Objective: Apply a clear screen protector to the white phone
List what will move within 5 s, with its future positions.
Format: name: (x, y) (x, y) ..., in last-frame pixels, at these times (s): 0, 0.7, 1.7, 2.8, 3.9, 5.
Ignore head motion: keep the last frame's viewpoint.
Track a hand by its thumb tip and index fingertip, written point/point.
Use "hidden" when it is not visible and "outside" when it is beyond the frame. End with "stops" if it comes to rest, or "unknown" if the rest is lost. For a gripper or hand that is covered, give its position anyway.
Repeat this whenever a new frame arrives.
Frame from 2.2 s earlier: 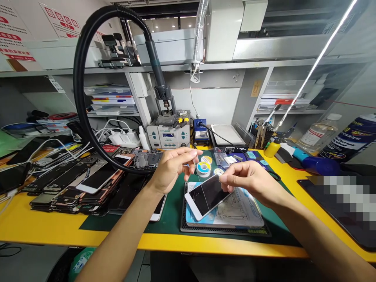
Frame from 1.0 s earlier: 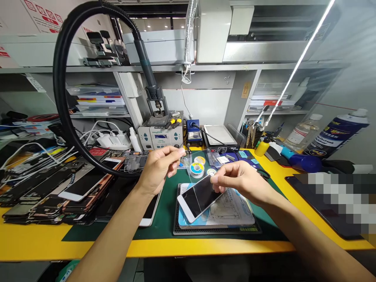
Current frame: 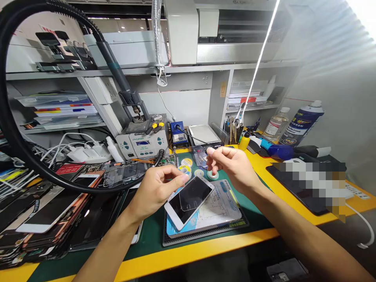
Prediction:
right hand: (207, 151)/(211, 164) (211, 148)/(211, 156) (197, 174)/(197, 178) (203, 174)/(202, 177) (203, 175)/(203, 177) (202, 174)/(202, 173)

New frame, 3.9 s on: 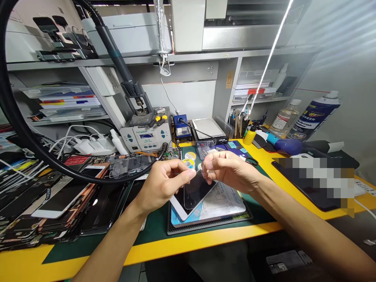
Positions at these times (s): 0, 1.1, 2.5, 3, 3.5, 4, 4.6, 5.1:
clear screen protector: (198, 190) (197, 187) (198, 187) (192, 185) (199, 188) (193, 184) (197, 177) (204, 156)
left hand: (196, 172)/(189, 182) (194, 169)/(187, 180) (195, 170)/(187, 180) (186, 163)/(178, 175) (194, 169)/(187, 179) (189, 164)/(181, 173) (185, 158)/(180, 163) (185, 155)/(186, 157)
right hand: (208, 168)/(208, 169) (207, 166)/(207, 166) (201, 165)/(207, 171) (212, 148)/(215, 153) (201, 163)/(198, 169) (209, 150)/(213, 152) (199, 158)/(199, 164) (211, 155)/(210, 156)

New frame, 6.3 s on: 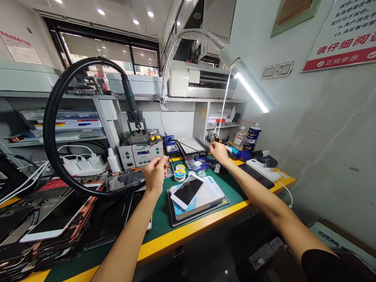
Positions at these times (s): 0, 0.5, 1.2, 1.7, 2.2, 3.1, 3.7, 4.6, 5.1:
white phone: (188, 191) (188, 191) (188, 191) (190, 187) (188, 183) (194, 177) (192, 169) (181, 161) (183, 162)
white cleaning wipe: hidden hidden hidden hidden hidden hidden hidden (218, 168) (191, 162)
left hand: (168, 157)/(167, 162) (168, 157)/(168, 162) (167, 156)/(168, 161) (198, 200)/(189, 179) (189, 192)/(187, 172) (197, 188)/(195, 165) (192, 152)/(207, 165) (176, 153)/(191, 155) (178, 154)/(192, 155)
right hand: (208, 147)/(210, 144) (208, 148)/(210, 145) (218, 144)/(226, 155) (212, 154)/(223, 164) (206, 150)/(213, 159) (200, 158)/(199, 164) (204, 147)/(202, 151) (217, 166)/(219, 165) (191, 161)/(189, 160)

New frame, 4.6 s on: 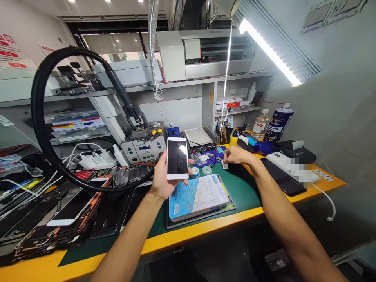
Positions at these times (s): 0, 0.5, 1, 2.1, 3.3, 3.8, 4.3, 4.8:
white phone: (177, 158) (179, 159) (186, 163) (187, 162) (193, 167) stops
white cleaning wipe: (226, 164) (188, 161) (195, 154) (203, 151) (206, 157) (213, 142) (210, 146) (219, 154)
left hand: (169, 151)/(188, 152) (172, 152)/(189, 153) (179, 154)/(197, 160) (178, 155)/(198, 159) (184, 158)/(205, 166) (183, 159)/(207, 164) (179, 159)/(204, 162) (187, 161)/(196, 163)
right hand: (224, 163)/(227, 161) (187, 160)/(186, 159) (195, 146)/(201, 152) (203, 148)/(209, 157) (202, 159)/(207, 159) (208, 141)/(219, 147) (205, 146)/(215, 149) (220, 159)/(221, 153)

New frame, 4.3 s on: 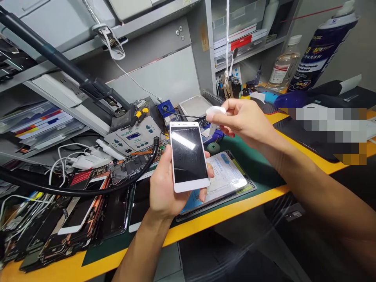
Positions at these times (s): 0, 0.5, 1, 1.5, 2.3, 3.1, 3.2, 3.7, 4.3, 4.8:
white phone: (189, 155) (189, 154) (185, 154) (184, 152) (197, 174) (203, 181) stops
white cleaning wipe: (215, 115) (228, 123) (232, 129) stops
dark blue spray can: (322, 51) (322, 51) (322, 51) (327, 52) hidden hidden outside outside outside outside
left hand: (172, 144)/(208, 142) (183, 145)/(198, 143) (184, 148)/(193, 138) (181, 144)/(192, 137) (201, 164)/(199, 170) (195, 203)/(187, 163) (185, 203)/(177, 167) (133, 191)/(134, 181) (124, 194)/(123, 186) (122, 195)/(122, 187)
right hand: (207, 116)/(223, 119) (231, 129)/(231, 122) (364, 29)/(374, 21) (334, 23)/(347, 8) unknown

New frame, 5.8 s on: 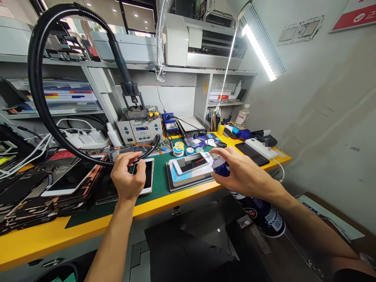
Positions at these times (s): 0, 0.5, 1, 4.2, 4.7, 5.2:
dark blue spray can: (253, 199) (253, 199) (254, 198) (252, 115) stops
left hand: (142, 160)/(143, 154) (142, 159)/(143, 154) (142, 160)/(142, 154) (148, 160)/(148, 154) (152, 159)/(153, 156) (161, 146)/(163, 144)

